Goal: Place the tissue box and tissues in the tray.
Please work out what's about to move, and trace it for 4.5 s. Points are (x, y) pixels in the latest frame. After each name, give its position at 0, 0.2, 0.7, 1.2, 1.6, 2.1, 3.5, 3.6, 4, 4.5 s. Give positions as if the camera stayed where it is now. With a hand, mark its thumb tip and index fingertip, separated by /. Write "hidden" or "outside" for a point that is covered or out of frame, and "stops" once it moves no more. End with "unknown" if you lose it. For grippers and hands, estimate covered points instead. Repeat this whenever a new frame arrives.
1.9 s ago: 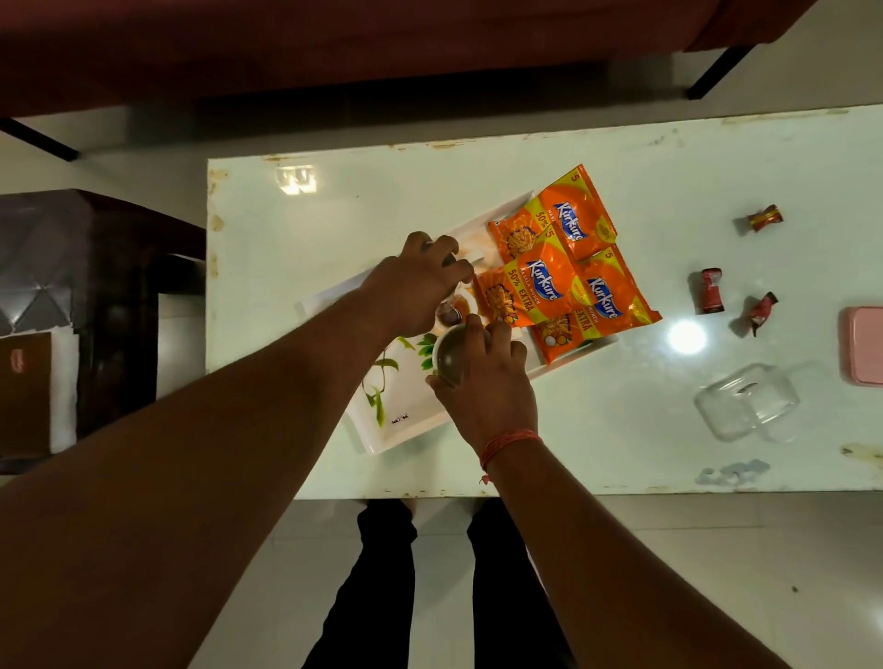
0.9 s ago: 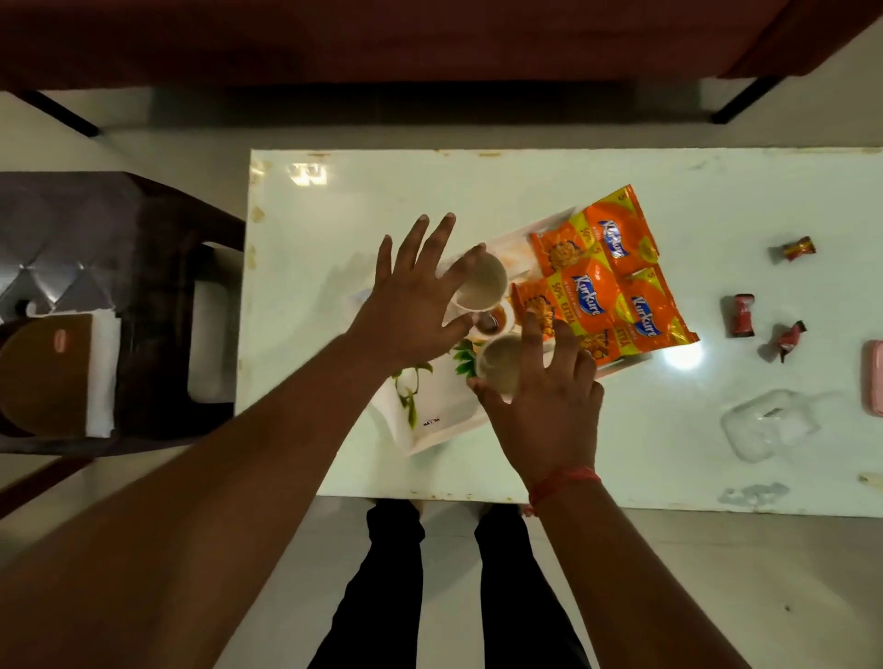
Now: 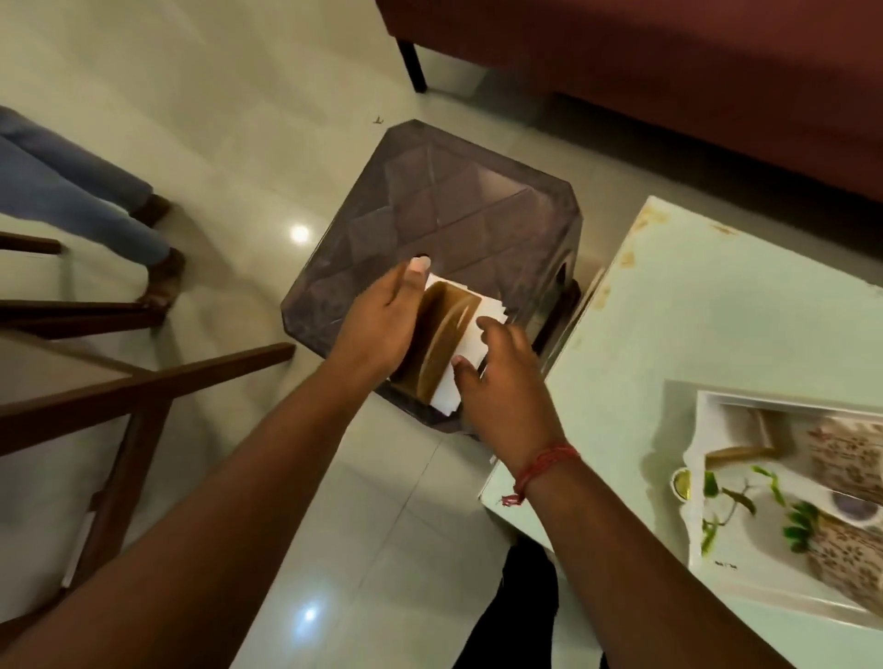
brown wooden tissue holder: (435, 339) (434, 338) (533, 360) (755, 481) (740, 484) (755, 482) (758, 493) stops
stack of white tissues: (470, 345) (470, 345) (470, 345) (470, 345) (470, 345) (470, 345) (466, 379) (476, 406) (585, 474) (737, 515)
left hand: (421, 264)/(429, 277) (400, 280)/(428, 286) (511, 317)/(535, 311) (795, 468)/(839, 472) (779, 478)/(810, 480) (741, 470)/(727, 445) (451, 413)/(433, 417) (466, 419)/(469, 417) (568, 454)/(576, 441) (733, 487)/(769, 496)
right hand: (451, 353)/(475, 316) (433, 350)/(447, 313) (555, 385)/(568, 341) (802, 538)/(805, 474) (789, 538)/(782, 487) (802, 525)/(837, 469) (497, 396)/(497, 390) (505, 427)/(503, 416) (621, 506)/(622, 480) (786, 596)/(762, 541)

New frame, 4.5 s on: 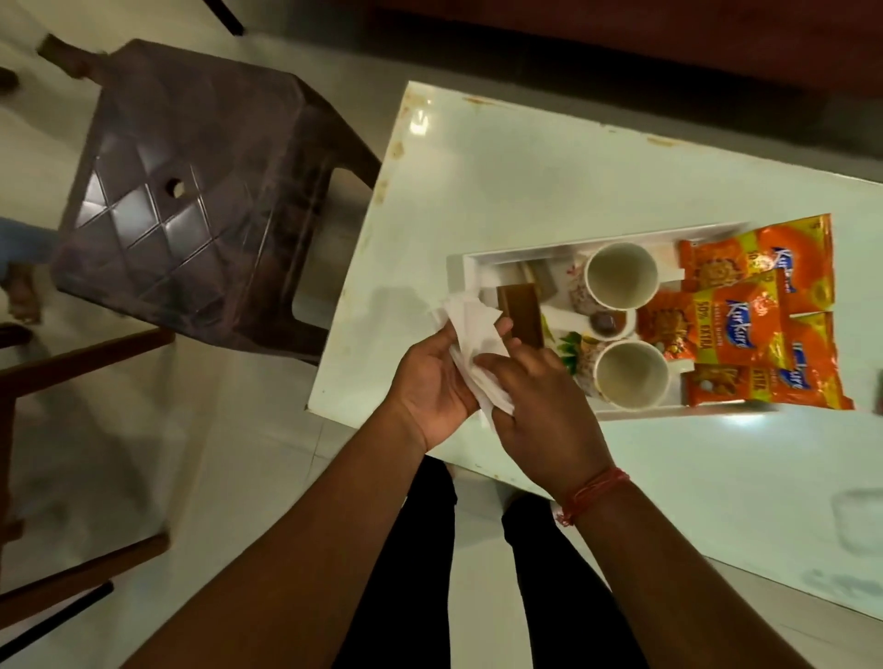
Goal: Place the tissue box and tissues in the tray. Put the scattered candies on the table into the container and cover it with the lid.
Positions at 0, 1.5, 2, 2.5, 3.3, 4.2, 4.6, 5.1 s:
stack of white tissues: (476, 348) (515, 340) (521, 346) (519, 356) (565, 300) stops
white serving tray: (611, 324) (611, 324) (611, 324) (611, 324) (600, 322) (616, 319) (646, 314) (650, 319)
left hand: (457, 321)/(499, 324) (507, 279)/(503, 276) (523, 280)/(526, 268) (526, 269)/(521, 258) (474, 304)/(452, 307) (463, 276)/(482, 304) (514, 225)/(520, 261) (524, 231)/(523, 265)
right hand: (501, 399)/(478, 359) (522, 380)/(514, 378) (530, 380)/(522, 379) (541, 395)/(532, 396) (833, 280)/(859, 278) outside/(823, 296) outside/(861, 338) outside/(863, 344)

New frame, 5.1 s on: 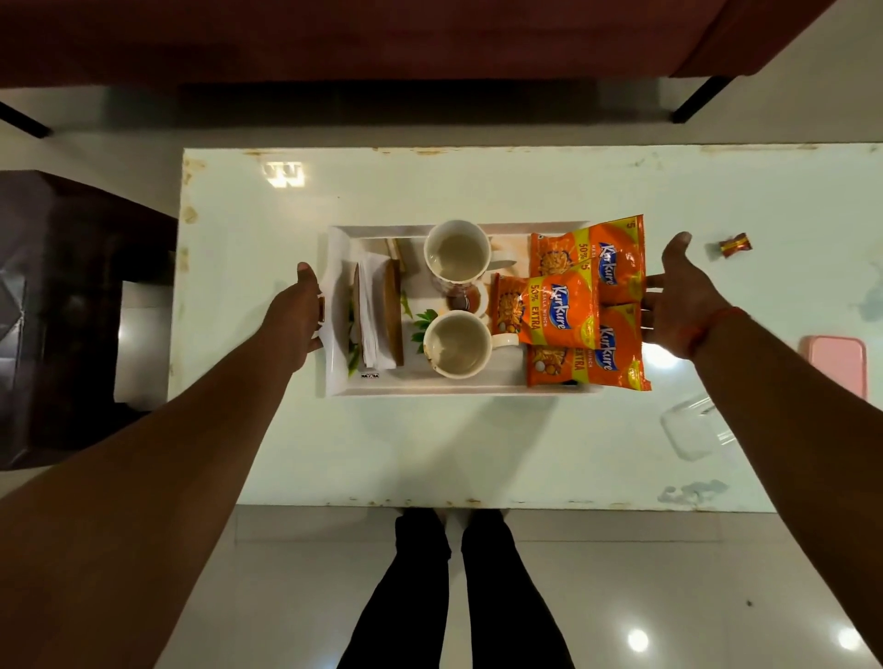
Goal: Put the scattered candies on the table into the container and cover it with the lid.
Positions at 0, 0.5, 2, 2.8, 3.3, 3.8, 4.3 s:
red wrapped candy: hidden hidden (703, 321) (763, 427) stops
red wrapped candy: hidden hidden (703, 328) (765, 414) stops
gold wrapped candy: (734, 246) (734, 246) (734, 246) (734, 246) (731, 249) (784, 322) (774, 426)
left hand: (307, 263)/(331, 293) (318, 259)/(315, 275) (675, 323)/(683, 303) (757, 435)/(740, 392) (763, 345)/(727, 286) (762, 351)/(725, 299) (776, 370)/(742, 316)
right hand: (679, 229)/(623, 280) (657, 240)/(621, 277) (752, 333)/(738, 320) (812, 393)/(813, 377) (747, 268)/(743, 235) (798, 336)/(801, 324) (831, 389)/(870, 359)

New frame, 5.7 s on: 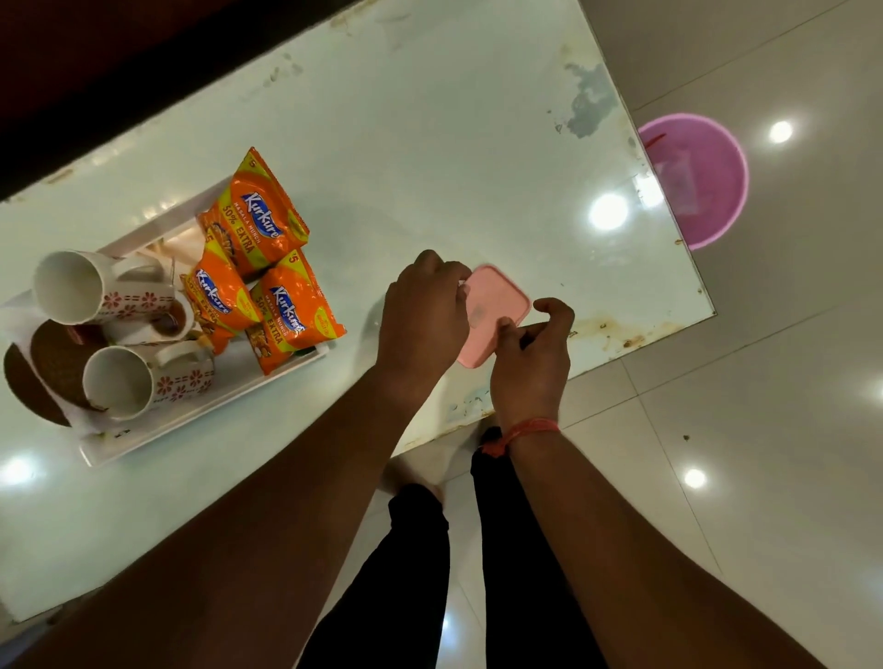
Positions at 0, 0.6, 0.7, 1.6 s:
clear plastic container: (483, 324) (483, 320) (483, 320) (378, 211)
pink container lid: (487, 313) (486, 309) (485, 310) (364, 199)
left hand: (457, 284)/(460, 270) (456, 296)/(476, 250) (455, 297)/(477, 252) (381, 228)/(359, 198)
right hand: (510, 320)/(531, 308) (499, 307)/(521, 276) (500, 309)/(521, 276) (418, 220)/(399, 167)

